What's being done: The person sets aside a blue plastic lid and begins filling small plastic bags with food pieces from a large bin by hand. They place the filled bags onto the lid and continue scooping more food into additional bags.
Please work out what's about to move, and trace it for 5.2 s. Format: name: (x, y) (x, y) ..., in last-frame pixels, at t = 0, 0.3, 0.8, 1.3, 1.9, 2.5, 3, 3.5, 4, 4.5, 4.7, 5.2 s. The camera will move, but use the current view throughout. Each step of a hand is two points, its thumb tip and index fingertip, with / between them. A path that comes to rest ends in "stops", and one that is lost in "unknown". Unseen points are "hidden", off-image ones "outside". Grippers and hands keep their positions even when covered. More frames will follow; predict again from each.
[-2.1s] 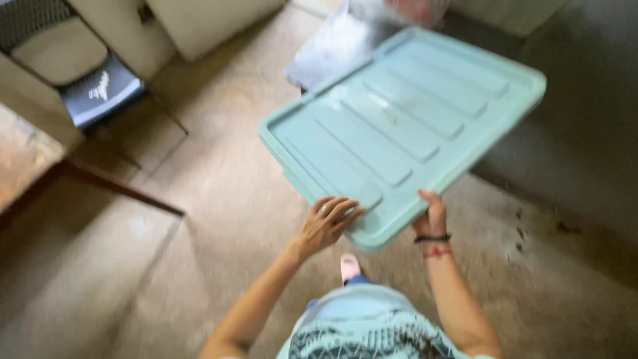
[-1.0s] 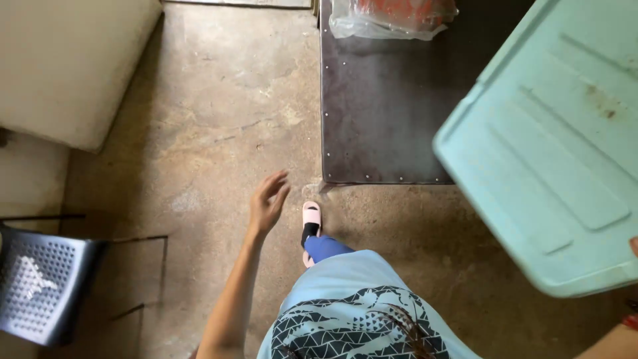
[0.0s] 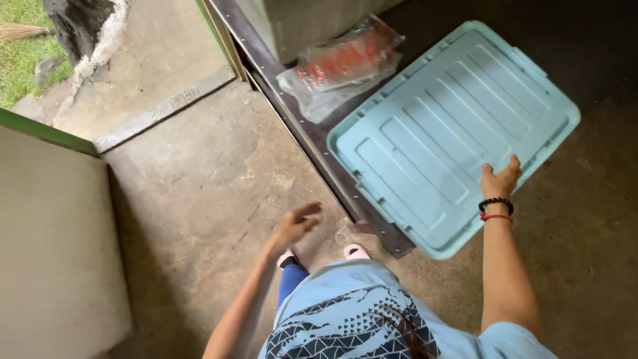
light blue plastic lid: (454, 138) (501, 150) stops
left hand: (315, 219)/(318, 205) (236, 163)/(237, 152) outside outside outside outside outside outside outside outside outside outside
right hand: (485, 163)/(516, 154) (433, 156)/(446, 145) outside outside outside outside outside outside outside (341, 5)/(351, 13) (330, 9)/(336, 10) outside

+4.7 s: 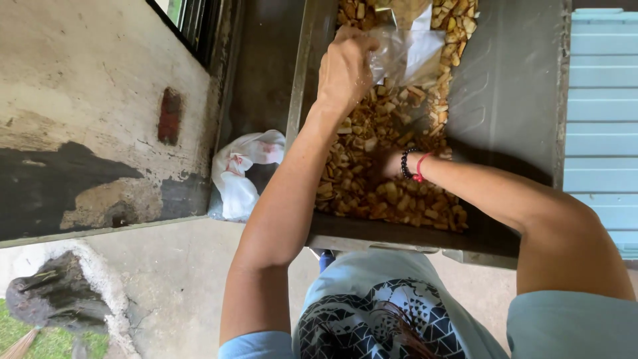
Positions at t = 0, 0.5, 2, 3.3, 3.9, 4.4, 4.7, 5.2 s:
small clear plastic bag: (386, 60) (381, 89) (372, 90) (388, 92) (430, 62) (438, 71) (433, 72) (404, 30)
left hand: (372, 55)/(372, 43) (371, 85)/(368, 78) (369, 84)/(373, 52) (373, 78)/(396, 52) (428, 112)/(420, 53) (430, 112)/(427, 59) (424, 108)/(423, 42) (413, 66)/(387, 2)
right hand: (370, 184)/(363, 172) (401, 95)/(390, 74) (393, 123)/(382, 108) (418, 92)/(408, 82) (459, 63)/(458, 50) (473, 28)/(465, 33) (495, 16)/(481, 17) (384, 185)/(382, 181)

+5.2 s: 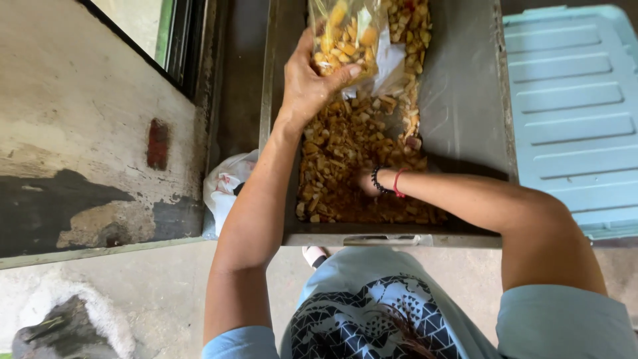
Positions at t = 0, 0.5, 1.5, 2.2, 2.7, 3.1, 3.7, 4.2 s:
small clear plastic bag: (346, 42) (352, 33) (382, 50) (626, 116) (541, 196) (536, 197) (536, 197) (584, 195)
left hand: (358, 69)/(329, 22) (363, 72)/(332, 16) (381, 93)/(363, 33) (400, 109)/(409, 74) (402, 109)/(412, 79) (404, 115)/(418, 85) stops
right hand: (373, 190)/(372, 187) (370, 158)/(369, 153) (386, 10)/outside outside (560, 224)/(555, 224) (571, 232)/(552, 239) (568, 221)/(551, 227) (617, 190)/(610, 189)

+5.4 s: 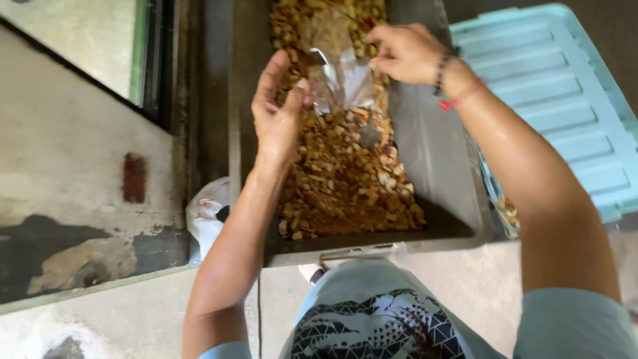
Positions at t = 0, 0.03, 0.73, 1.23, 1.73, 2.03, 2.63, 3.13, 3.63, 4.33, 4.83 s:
small clear plastic bag: hidden hidden hidden hidden (318, 45) (317, 43) (304, 27) (313, 74) (310, 98) (330, 72) (339, 110)
bunch of empty clear plastic bags: (327, 35) (327, 35) (338, 43) (325, 45) (319, 41) (319, 41) outside (353, 29) (343, 85) stops
left hand: (305, 88)/(285, 58) (302, 88)/(282, 59) (287, 91)/(275, 70) (264, 77)/(252, 56) (270, 78)/(262, 55) (280, 78)/(277, 55) (299, 80)/(286, 69) (304, 86)/(309, 87) (298, 86)/(295, 87) (288, 69)/(281, 74) (330, 107)/(328, 107)
right hand: (379, 63)/(379, 42) (366, 60)/(366, 38) (337, 47)/(342, 40) (323, 48)/(332, 50) (327, 45)/(337, 42) (319, 71)/(325, 42) (322, 9)/(319, 1) (343, 63)/(339, 60) (353, 56)/(361, 43) (374, 26)/(382, 23) (353, 75)/(349, 82)

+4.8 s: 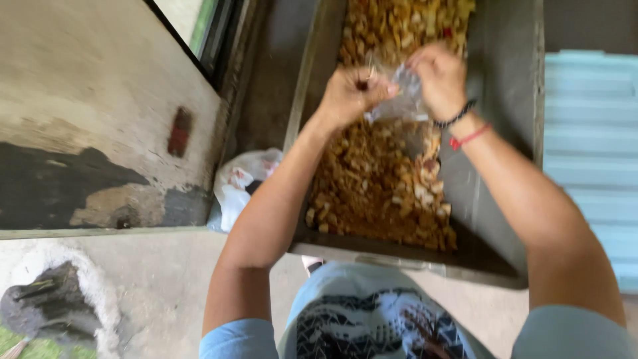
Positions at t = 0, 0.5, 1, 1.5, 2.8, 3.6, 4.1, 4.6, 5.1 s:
small clear plastic bag: (397, 92) (392, 79) (398, 70) (397, 73) (368, 99) (380, 119) (385, 121) (390, 95) (376, 108)
handful of bread pieces: hidden hidden hidden hidden (404, 195) (411, 130) (394, 105) hidden hidden
left hand: (392, 86)/(388, 86) (387, 65)/(375, 63) (380, 59)/(377, 39) (382, 73)/(391, 51) (358, 99)/(357, 85) (379, 125)/(372, 108) (379, 130)/(370, 113) (373, 95)/(374, 65) (374, 102)/(366, 83)
right hand: (419, 57)/(413, 63) (402, 51)/(409, 55) (398, 174)/(411, 146) (408, 190)/(412, 181) (410, 203)/(396, 197) (394, 98)/(389, 107) (404, 85)/(392, 90) (423, 91)/(414, 84) (348, 212)/(342, 196)

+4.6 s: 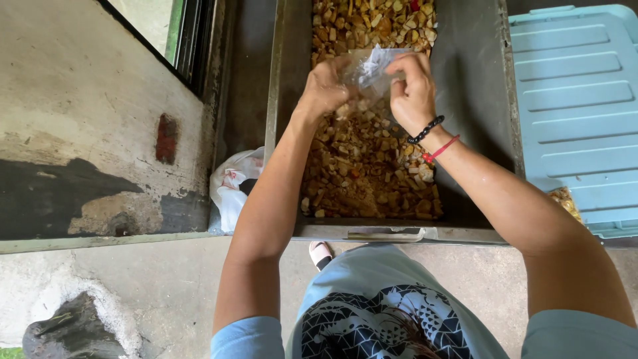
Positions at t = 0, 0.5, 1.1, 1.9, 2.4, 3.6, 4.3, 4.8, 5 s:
small clear plastic bag: (367, 92) (357, 107) (351, 110) (364, 113) (357, 100) (356, 33) (371, 26) (386, 54) (384, 51)
bread piece with purple filling: hidden hidden hidden hidden hidden hidden (399, 121) outside outside
left hand: (351, 93)/(348, 66) (354, 101)/(345, 84) (348, 114)/(351, 81) (359, 114)/(361, 93) (331, 63)/(345, 28) (377, 71)/(354, 32) (383, 70)/(345, 17) (391, 95)/(370, 31) (387, 86)/(365, 33)
right hand: (398, 84)/(388, 78) (347, 212)/(339, 197) (370, 115)/(370, 105) (377, 95)/(366, 89) (381, 82)/(384, 83) (361, 204)/(362, 203) (395, 141)/(388, 123) (436, 24)/outside (447, 25)/outside

